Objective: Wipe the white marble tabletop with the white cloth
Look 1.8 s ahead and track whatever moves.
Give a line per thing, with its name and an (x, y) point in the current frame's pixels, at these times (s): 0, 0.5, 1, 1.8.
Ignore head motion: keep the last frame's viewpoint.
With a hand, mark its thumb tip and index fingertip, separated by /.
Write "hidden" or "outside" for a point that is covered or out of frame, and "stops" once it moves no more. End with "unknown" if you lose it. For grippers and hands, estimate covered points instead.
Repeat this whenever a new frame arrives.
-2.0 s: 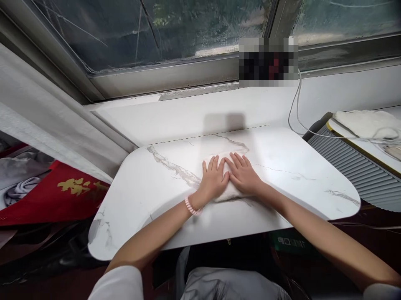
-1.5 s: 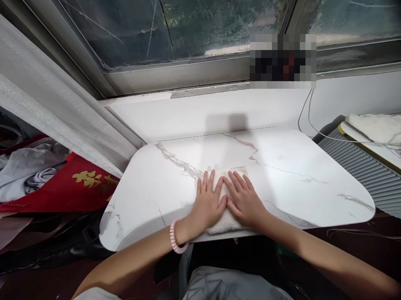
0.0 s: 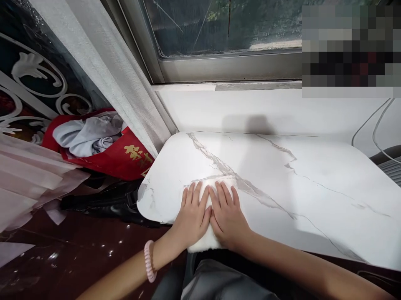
white cleaning cloth: (211, 214) (201, 151) (186, 146) (196, 197)
left hand: (208, 208)/(210, 189) (199, 146)/(199, 138) (183, 143)/(185, 136) (195, 194)/(193, 178)
right hand: (211, 212)/(209, 189) (202, 147)/(200, 139) (184, 143)/(186, 135) (197, 196)/(195, 179)

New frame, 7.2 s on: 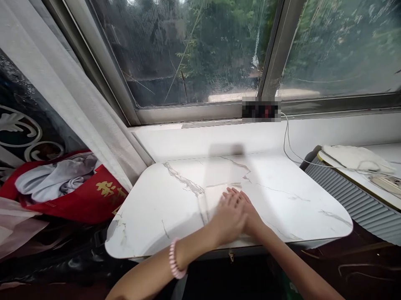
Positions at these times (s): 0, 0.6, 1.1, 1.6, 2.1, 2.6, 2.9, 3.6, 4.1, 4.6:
white cleaning cloth: (228, 213) (239, 217) (240, 166) (245, 193) (256, 217) (255, 167) (255, 164) (311, 224) (283, 174) (263, 163)
left hand: (241, 210)/(238, 195) (243, 208)/(239, 193) (240, 160)/(239, 155) (246, 184)/(244, 174) (257, 208)/(256, 193) (256, 161)/(256, 157) (256, 160)/(256, 155) (319, 220)/(305, 199) (284, 169)/(280, 161) (266, 160)/(264, 154)
right hand: (229, 209)/(221, 193) (246, 209)/(238, 193) (243, 159)/(238, 154) (250, 185)/(245, 174) (260, 207)/(254, 192) (259, 161)/(254, 156) (259, 159)/(255, 154) (317, 215)/(306, 199) (285, 166)/(280, 160) (268, 159)/(264, 153)

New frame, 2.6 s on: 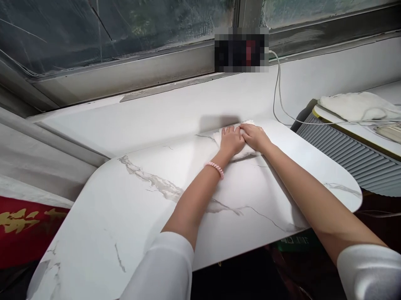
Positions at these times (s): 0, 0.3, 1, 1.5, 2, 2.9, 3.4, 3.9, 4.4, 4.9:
white cleaning cloth: (240, 142) (240, 139) (312, 205) (274, 145) (249, 135) (232, 205) (204, 149) (197, 175) (195, 237) (174, 162)
left hand: (240, 134)/(240, 128) (240, 133)/(239, 126) (324, 203)/(304, 175) (275, 138)/(270, 128) (253, 130)/(249, 123) (232, 196)/(225, 175) (199, 143)/(200, 135) (191, 168)/(193, 157) (189, 227)/(188, 201) (168, 153)/(169, 146)
right hand: (244, 133)/(237, 128) (243, 131)/(239, 125) (320, 193)/(303, 173) (276, 135)/(269, 127) (254, 128)/(249, 121) (235, 193)/(230, 171) (205, 142)/(205, 134) (198, 169)/(198, 156) (194, 227)/(189, 201) (172, 155)/(171, 149)

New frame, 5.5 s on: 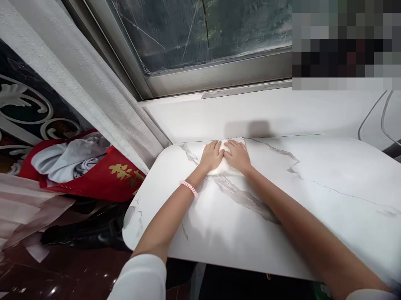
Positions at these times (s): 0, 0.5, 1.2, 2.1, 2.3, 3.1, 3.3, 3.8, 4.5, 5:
white cleaning cloth: (224, 157) (211, 237) (196, 166) (182, 170) (172, 199) (179, 157) (180, 155) (196, 180) (218, 171) (224, 151)
left hand: (221, 150)/(221, 142) (206, 218)/(208, 197) (192, 158)/(194, 150) (178, 164)/(182, 156) (166, 193)/(170, 179) (174, 150)/(177, 145) (176, 148)/(179, 143) (192, 172)/(191, 162) (214, 164)/(214, 155) (220, 144)/(220, 138)
right hand: (226, 151)/(223, 145) (210, 238)/(201, 207) (194, 162)/(193, 153) (179, 168)/(181, 157) (167, 198)/(169, 182) (177, 153)/(177, 147) (180, 151)/(180, 145) (196, 176)/(194, 165) (219, 164)/(214, 155) (225, 144)/(221, 140)

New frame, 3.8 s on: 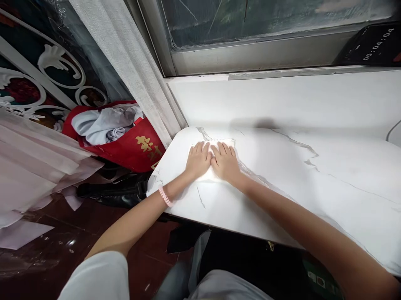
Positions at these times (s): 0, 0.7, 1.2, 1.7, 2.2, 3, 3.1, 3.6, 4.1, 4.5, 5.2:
white cleaning cloth: (212, 161) (233, 155) (241, 137) (266, 188) (283, 181) (291, 149) (295, 158) (340, 235) (326, 154) (332, 147) outside
left hand: (209, 153)/(208, 144) (231, 148)/(231, 140) (238, 130)/(238, 125) (268, 180)/(264, 164) (285, 174)/(282, 160) (293, 143)/(290, 134) (299, 152)/(295, 141) (351, 233)/(341, 202) (329, 144)/(330, 137) (340, 138)/(335, 131) outside
right hand: (214, 157)/(212, 147) (236, 148)/(231, 140) (244, 131)/(239, 126) (272, 183)/(264, 167) (291, 171)/(283, 158) (298, 142)/(293, 134) (303, 151)/(296, 141) (351, 227)/(340, 200) (334, 147)/(328, 136) (344, 140)/(336, 131) outside

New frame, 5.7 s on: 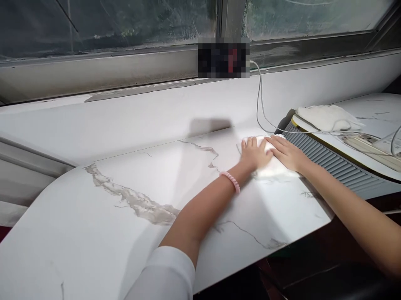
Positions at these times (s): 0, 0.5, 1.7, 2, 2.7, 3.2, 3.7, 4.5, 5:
white cleaning cloth: (268, 158) (242, 140) (228, 199) (208, 154) (202, 196) (182, 223) (169, 159) (134, 290) (122, 192)
left hand: (269, 150)/(264, 140) (242, 131)/(240, 126) (226, 185)/(225, 169) (202, 144)/(205, 138) (197, 183)/(198, 169) (174, 209)/(175, 189) (164, 149)/(165, 141) (129, 269)/(135, 233) (115, 185)/(119, 172)
right hand: (270, 148)/(265, 139) (245, 131)/(242, 125) (231, 184)/(228, 168) (208, 145)/(205, 137) (202, 185)/(201, 169) (180, 209)/(176, 187) (168, 150)/(166, 143) (139, 275)/(131, 239) (119, 187)/(119, 174)

